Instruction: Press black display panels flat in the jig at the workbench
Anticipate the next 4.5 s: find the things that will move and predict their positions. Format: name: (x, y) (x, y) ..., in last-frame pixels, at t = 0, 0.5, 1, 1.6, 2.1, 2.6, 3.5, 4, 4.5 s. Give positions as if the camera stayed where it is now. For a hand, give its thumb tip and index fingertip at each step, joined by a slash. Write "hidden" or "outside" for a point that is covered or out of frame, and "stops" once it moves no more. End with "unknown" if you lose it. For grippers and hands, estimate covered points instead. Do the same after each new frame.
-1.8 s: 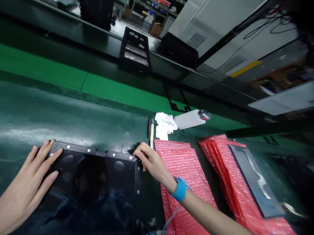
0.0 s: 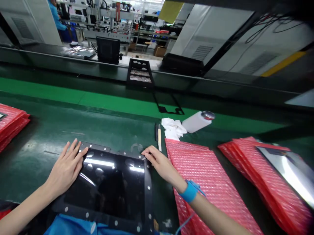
black display panel: (107, 185) (111, 186) (112, 185) (109, 184) (110, 184) (110, 185) (106, 189) (108, 193) (108, 195)
left hand: (81, 159)/(88, 147) (79, 160)/(87, 147) (70, 199)/(83, 159) (71, 187)/(79, 167) (69, 191)/(79, 169) (77, 188)/(81, 168) (76, 174)/(79, 157) (74, 172)/(84, 161) (66, 174)/(79, 160)
right hand: (146, 151)/(144, 155) (142, 162)/(142, 153) (147, 204)/(153, 175) (144, 200)/(151, 174) (141, 211)/(151, 172) (141, 199)/(141, 178) (123, 155)/(115, 148) (143, 164)/(142, 154) (149, 170)/(147, 164)

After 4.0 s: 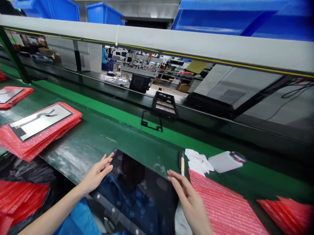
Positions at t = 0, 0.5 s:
right hand: (172, 179)/(169, 172) (178, 186)/(174, 183)

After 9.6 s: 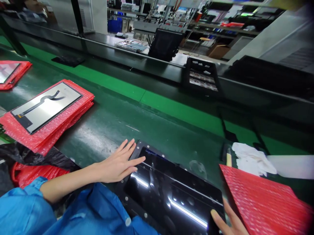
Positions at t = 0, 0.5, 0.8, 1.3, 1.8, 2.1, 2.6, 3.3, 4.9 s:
black display panel: (174, 195) (175, 196) (174, 196) (164, 197) (167, 195) (166, 193) (165, 196) (161, 192) (159, 192)
left hand: (134, 168)/(146, 157) (136, 184)/(147, 160) (135, 185)/(147, 160) (134, 180)/(146, 161) (136, 182)/(148, 162) (133, 177)/(147, 161) stops

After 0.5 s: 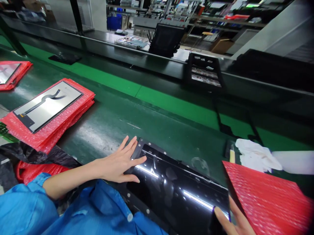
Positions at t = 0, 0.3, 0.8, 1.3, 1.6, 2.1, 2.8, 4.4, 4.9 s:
black display panel: (178, 193) (176, 192) (166, 194) (169, 192) (168, 190) (168, 193) (163, 189) (161, 189) (168, 193)
left hand: (138, 181)/(149, 157) (137, 183)/(148, 158) (136, 178)/(148, 158) (138, 179)/(149, 159) (135, 174)/(149, 158) stops

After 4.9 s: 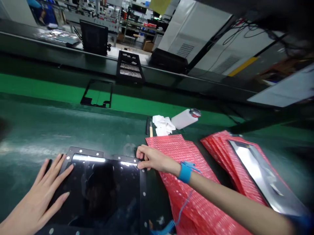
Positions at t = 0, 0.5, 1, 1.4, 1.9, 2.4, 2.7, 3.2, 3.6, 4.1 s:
black display panel: (98, 195) (103, 182) (99, 192) (99, 196) (95, 170) (101, 178) (104, 185) (104, 194) (100, 199) (95, 188)
right hand: (138, 167)/(140, 158) (145, 166)/(139, 159) (137, 162)/(140, 160) (137, 168)/(141, 159) unknown

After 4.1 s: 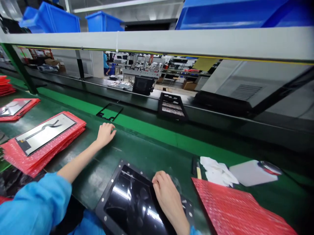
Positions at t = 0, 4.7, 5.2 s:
black display panel: (137, 206) (169, 231) (163, 223)
left hand: (116, 133)/(114, 129) (130, 167)/(132, 165) (130, 164)/(131, 163)

